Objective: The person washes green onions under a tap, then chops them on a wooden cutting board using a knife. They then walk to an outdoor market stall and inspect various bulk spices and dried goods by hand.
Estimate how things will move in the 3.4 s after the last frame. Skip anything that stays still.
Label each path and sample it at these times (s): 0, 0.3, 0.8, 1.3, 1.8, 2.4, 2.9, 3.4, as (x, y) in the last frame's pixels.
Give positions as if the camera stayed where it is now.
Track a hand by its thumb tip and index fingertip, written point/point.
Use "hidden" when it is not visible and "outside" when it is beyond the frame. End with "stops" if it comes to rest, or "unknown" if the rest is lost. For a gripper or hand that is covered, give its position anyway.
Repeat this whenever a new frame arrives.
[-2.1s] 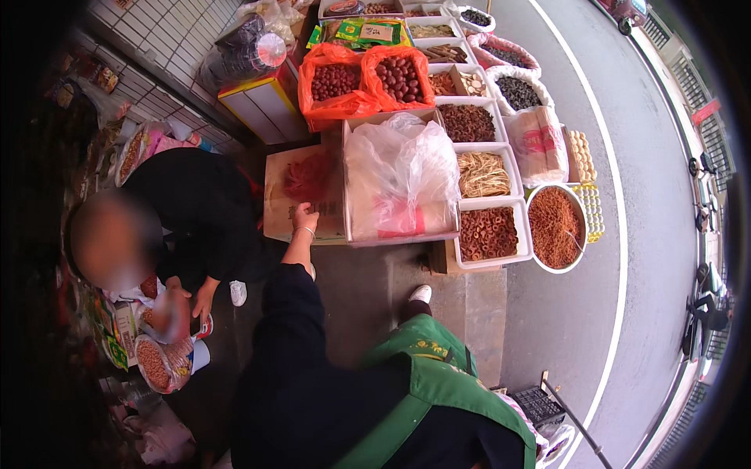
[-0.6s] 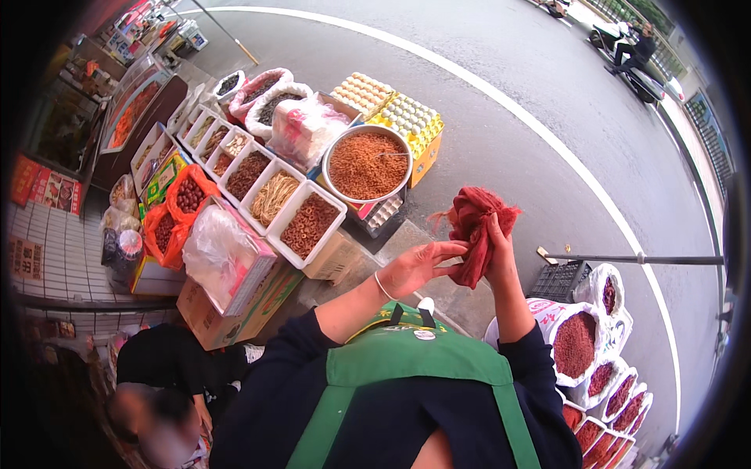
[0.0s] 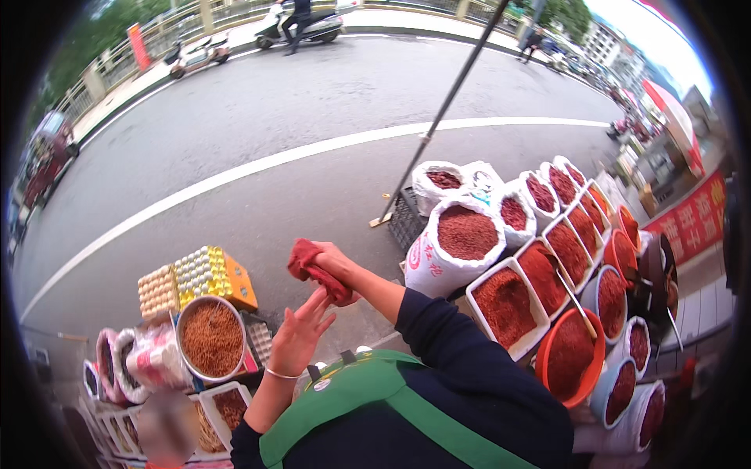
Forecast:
red cloth: (315, 267) (305, 327) (287, 254) (283, 320) (295, 311) (299, 315) (301, 277) (320, 316)
left hand: (284, 306)/(319, 287) (234, 280)/(276, 245) (314, 316)/(294, 261) (311, 334)/(312, 311) (299, 320)/(298, 290) (262, 293)/(282, 268) (257, 287)/(287, 273) (305, 284)/(324, 271)
right hand: (301, 257)/(298, 261) (272, 290)/(253, 300) (310, 230)/(273, 236) (281, 332)/(277, 316) (286, 324)/(285, 314) (298, 324)/(294, 320) (297, 323)/(289, 305) (286, 224)/(293, 202)

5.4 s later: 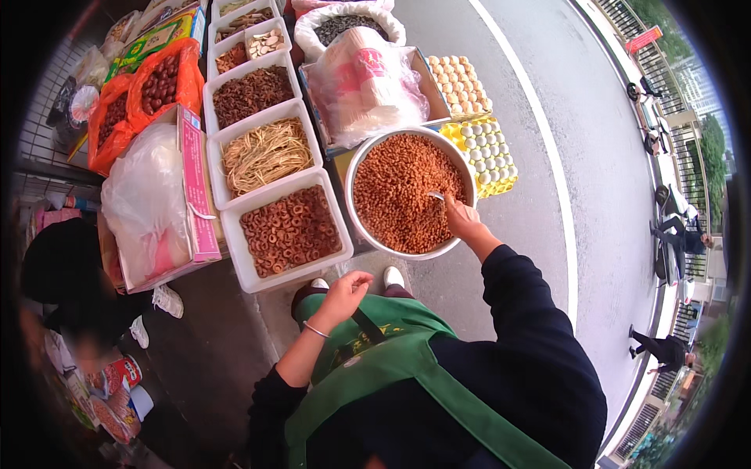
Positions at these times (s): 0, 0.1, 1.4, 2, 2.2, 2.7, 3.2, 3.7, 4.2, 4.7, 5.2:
metal scoop spoon: (439, 197) (441, 196) (432, 181) (424, 161) (409, 148) (454, 188) (459, 211) (446, 216) (449, 198) (452, 232) (435, 188)
left hand: (365, 283)/(369, 277) (369, 281)/(372, 275) (378, 249)/(381, 260) (373, 255)/(376, 264) (373, 254)/(375, 263) (373, 253)/(375, 262) (375, 250)/(377, 260) (375, 249)/(377, 259) (373, 249)/(375, 260) (375, 250)/(375, 260) (379, 253)/(382, 262)
right hand: (453, 214)/(450, 200) (451, 211)/(448, 198) (452, 216)/(449, 189) (447, 185)/(432, 160) (441, 166)/(421, 145) (456, 211)/(455, 193) (460, 245)/(468, 220) (438, 239)/(441, 216) (445, 227)/(453, 206) (444, 263)/(447, 246) (444, 228)/(451, 198)

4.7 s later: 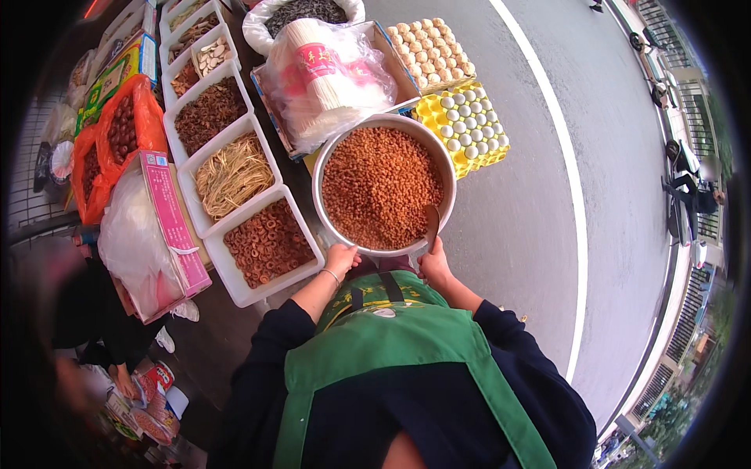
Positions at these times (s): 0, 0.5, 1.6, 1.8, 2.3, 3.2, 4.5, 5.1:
metal scoop spoon: (432, 225) (400, 192) (431, 207) stops
left hand: (358, 246)/(359, 255) (361, 250)/(365, 258) (332, 252)/(341, 249) (353, 245)/(360, 244) (411, 255)/(413, 255) (534, 178)/(532, 181) (484, 90)/(483, 94) (454, 50)/(454, 55)
right hand: (427, 257)/(431, 237) (416, 230)/(422, 197) (429, 243)/(433, 213) (434, 257)/(440, 236) (453, 346)/(454, 339) (551, 231)/(551, 226) (560, 79)/(556, 77) (522, 17)/(518, 16)

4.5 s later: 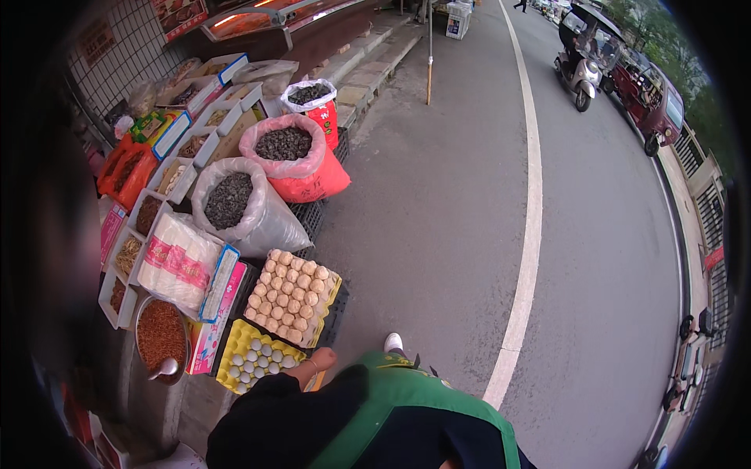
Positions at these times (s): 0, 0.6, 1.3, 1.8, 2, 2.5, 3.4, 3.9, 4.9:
left hand: (336, 360)/(334, 362) (336, 305)/(336, 310) (325, 209)/(320, 214) (288, 156)/(282, 161) (287, 164)/(278, 174) (307, 170)/(278, 181) (265, 177)/(261, 191) (260, 158)/(252, 165) (262, 163)/(259, 172)
right hand: (462, 399)/(464, 393) (489, 300)/(489, 296) (380, 159)/(375, 158) (317, 146)/(308, 145) (312, 161)/(312, 161) (319, 163)/(310, 150) (278, 144)/(283, 142) (270, 146)/(267, 145) (278, 139)/(272, 137)

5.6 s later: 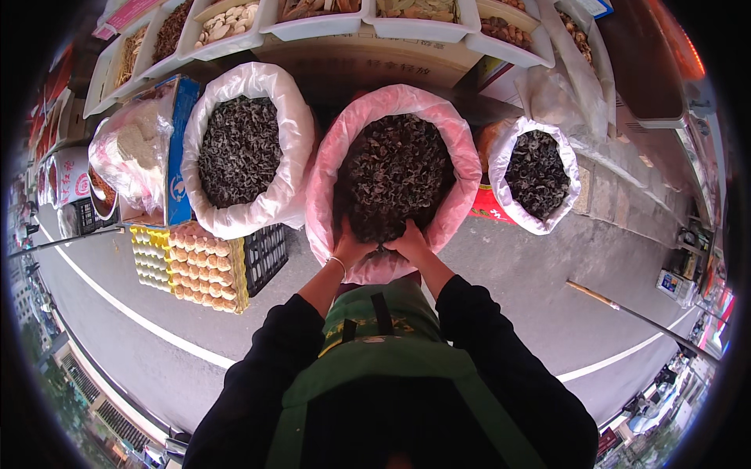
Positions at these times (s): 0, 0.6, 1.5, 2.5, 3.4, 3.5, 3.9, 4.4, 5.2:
left hand: (377, 244)/(342, 212) (389, 201)/(378, 182) (369, 197)/(366, 185) (387, 170)/(387, 159) (304, 218)/(316, 213) (305, 218)/(318, 209) (305, 216)/(320, 207) (327, 250)/(339, 252) (324, 244)/(339, 230)
right hand: (388, 244)/(405, 225) (409, 207)/(415, 188) (409, 213)/(412, 190) (402, 173)/(395, 152) (481, 217)/(464, 210) (472, 220)/(469, 216) (436, 248)/(434, 238) (428, 260)/(426, 260) (408, 270)/(403, 260)

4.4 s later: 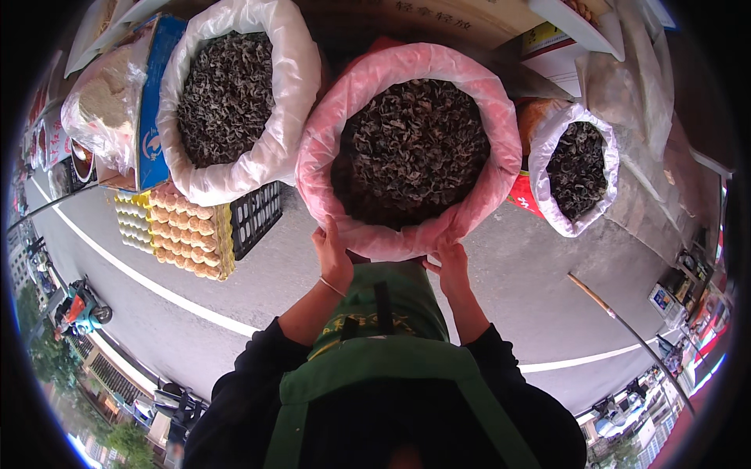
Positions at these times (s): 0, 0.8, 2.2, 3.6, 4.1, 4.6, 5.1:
pink sack of dried black fungus: (408, 151) (408, 153) (410, 145) (412, 141) stops
left hand: (325, 218)/(339, 220) (322, 209)/(341, 193) (353, 96)/(340, 88) (376, 51)/(362, 55) (390, 56)/(393, 36) (417, 86)/(409, 66) (430, 111)/(429, 99)
right hand: (440, 241)/(437, 239) (416, 249)/(411, 235) (489, 98)/(490, 101) (446, 42)/(457, 45) (453, 59)/(450, 42) (432, 93)/(445, 73) (432, 113)/(437, 85)

